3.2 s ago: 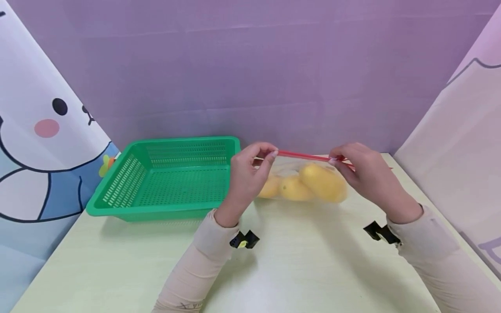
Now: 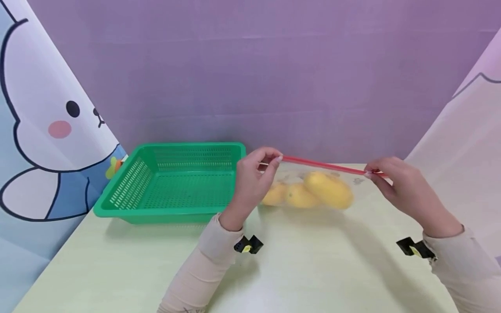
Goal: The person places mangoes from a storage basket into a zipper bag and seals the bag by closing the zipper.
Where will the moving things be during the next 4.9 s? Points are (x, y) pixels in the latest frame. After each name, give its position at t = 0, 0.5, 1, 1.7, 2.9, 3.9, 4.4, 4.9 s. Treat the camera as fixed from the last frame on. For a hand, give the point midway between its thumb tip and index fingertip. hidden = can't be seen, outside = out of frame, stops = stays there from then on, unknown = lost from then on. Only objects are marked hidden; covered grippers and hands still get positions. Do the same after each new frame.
clear zipper bag of mangoes: (314, 184) (314, 184) (313, 184) (313, 184) (313, 184) (312, 197) (305, 208) (302, 221)
left hand: (281, 157) (281, 157) (280, 157) (280, 157) (279, 157) (274, 168) (261, 203) (247, 244)
right hand: (365, 177) (368, 177) (370, 177) (378, 177) (391, 177) (390, 203) (377, 240) unknown

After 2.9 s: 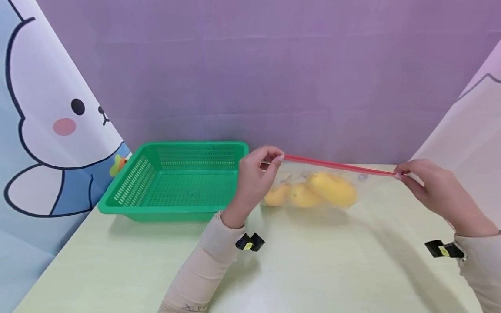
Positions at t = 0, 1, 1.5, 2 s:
clear zipper bag of mangoes: (317, 184) (315, 197) (308, 209) (305, 222)
left hand: (282, 156) (277, 167) (264, 203) (249, 243)
right hand: (397, 178) (395, 205) (381, 242) unknown

